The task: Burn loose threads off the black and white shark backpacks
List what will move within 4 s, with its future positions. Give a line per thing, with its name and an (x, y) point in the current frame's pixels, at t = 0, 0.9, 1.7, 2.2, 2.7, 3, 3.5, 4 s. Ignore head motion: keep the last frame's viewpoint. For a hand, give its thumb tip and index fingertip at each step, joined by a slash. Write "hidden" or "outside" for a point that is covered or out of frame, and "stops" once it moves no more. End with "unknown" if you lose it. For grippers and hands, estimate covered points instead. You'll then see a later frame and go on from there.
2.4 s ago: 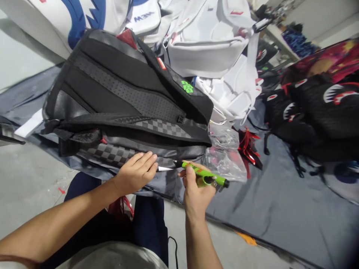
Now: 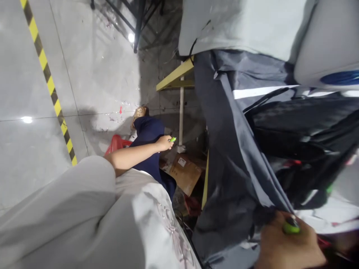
green pen-shaped tool: (172, 140) hidden hidden hidden hidden (185, 218) (212, 222) (206, 224)
small green lighter: (291, 226) (241, 233) hidden hidden hidden hidden hidden hidden
gray table cloth: (230, 149) outside outside outside outside outside outside outside
right hand: (279, 217)/(277, 213) (246, 234)/(242, 222) unknown

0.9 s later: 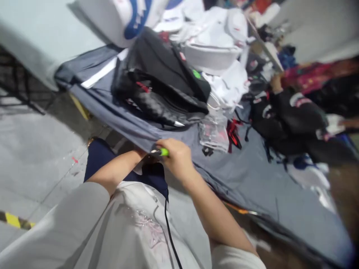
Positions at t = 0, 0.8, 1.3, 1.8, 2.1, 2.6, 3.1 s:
green pen-shaped tool: hidden hidden hidden hidden (188, 180) (185, 163) (184, 168)
gray table cloth: (224, 168) (246, 176) (249, 179) (252, 182) (250, 179) (249, 176) (246, 175)

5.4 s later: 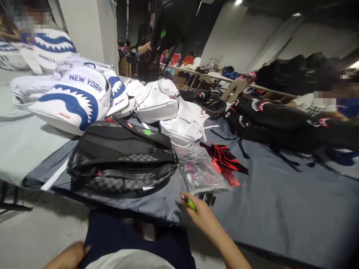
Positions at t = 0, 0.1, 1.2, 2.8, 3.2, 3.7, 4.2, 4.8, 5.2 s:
green pen-shaped tool: (190, 203) (171, 173) (172, 191) (243, 133) outside hidden hidden (160, 244) (167, 242)
black checkered shark backpack: (122, 158) (122, 158) (115, 199) hidden hidden hidden (118, 179) (121, 199) (137, 200)
black checkered shark backpack: (171, 26) (171, 26) (171, 26) (226, 112) (285, 149) hidden hidden (311, 220) (311, 220)
right hand: (184, 205)/(178, 194) (171, 176)/(166, 161) (168, 200)/(171, 189) (241, 134)/(242, 134) outside unknown

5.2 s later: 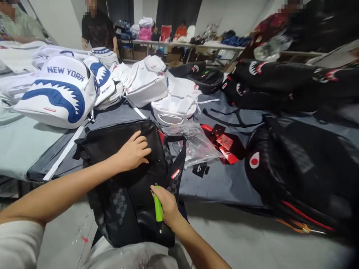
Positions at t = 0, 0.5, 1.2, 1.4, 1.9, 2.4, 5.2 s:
green pen-shaped tool: (158, 208) (178, 160) (176, 152) (178, 157) (174, 158) (170, 154) hidden
black checkered shark backpack: (132, 179) (127, 171) (127, 171) (126, 171) (125, 170) (125, 169) (117, 191)
left hand: (149, 161)/(150, 153) (156, 161)/(155, 158) (155, 161)/(154, 160) (155, 161)/(154, 160) (155, 161)/(154, 160) (155, 161)/(154, 160) (139, 165)/(135, 135)
right hand: (156, 197)/(151, 188) (166, 157)/(167, 157) (165, 150)/(168, 151) (165, 152)/(168, 155) (162, 154)/(165, 157) (159, 151)/(162, 156) unknown

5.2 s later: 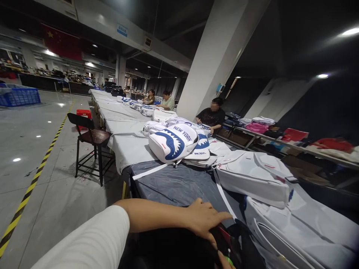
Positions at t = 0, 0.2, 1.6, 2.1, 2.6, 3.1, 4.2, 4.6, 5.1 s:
green pen-shaped tool: hidden hidden hidden hidden outside (234, 266) outside outside (224, 268)
black checkered shark backpack: (177, 247) (184, 245) hidden (179, 227) (185, 265) outside outside outside outside

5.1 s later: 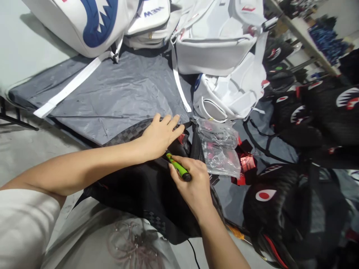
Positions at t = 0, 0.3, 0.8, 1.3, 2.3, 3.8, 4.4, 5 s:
green pen-shaped tool: (178, 167) (179, 170) (178, 171) (176, 170) (176, 171) (167, 162) stops
black checkered shark backpack: (151, 183) (148, 184) (148, 182) (150, 179) (164, 175) (160, 182) (162, 184) (164, 183)
left hand: (168, 144)/(183, 125) (168, 142)/(183, 126) (168, 142)/(183, 126) (170, 143)/(185, 127) (159, 143)/(181, 126) (149, 139)/(170, 113) stops
right hand: (173, 166)/(172, 160) (171, 164)/(172, 161) (167, 170)/(168, 161) (172, 170)/(167, 161) (172, 172)/(170, 165) (162, 160)/(157, 151) (161, 160)/(157, 151) (161, 163)/(156, 155)

